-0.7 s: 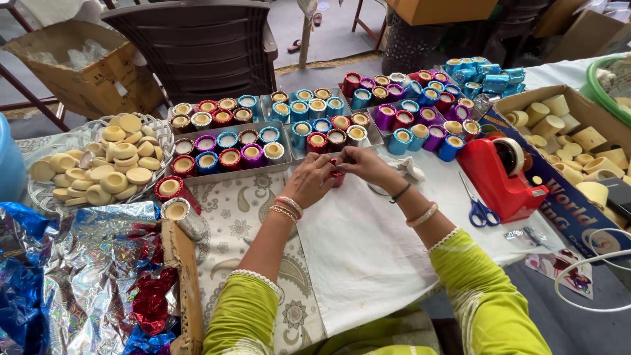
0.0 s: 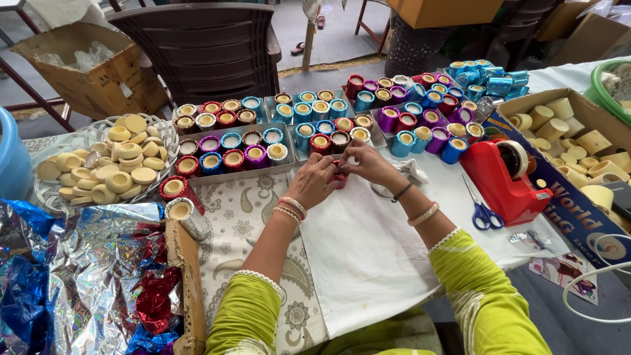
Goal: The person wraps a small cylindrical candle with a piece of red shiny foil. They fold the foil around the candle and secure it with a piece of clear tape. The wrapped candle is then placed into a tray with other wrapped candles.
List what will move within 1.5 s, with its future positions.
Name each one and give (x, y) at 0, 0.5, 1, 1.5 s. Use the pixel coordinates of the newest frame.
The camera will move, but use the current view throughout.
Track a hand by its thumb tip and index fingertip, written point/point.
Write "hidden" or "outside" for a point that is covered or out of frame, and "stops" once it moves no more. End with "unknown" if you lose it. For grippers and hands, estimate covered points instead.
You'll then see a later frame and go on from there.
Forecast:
right hand: (341, 170)/(345, 164) (340, 171)/(339, 156) stops

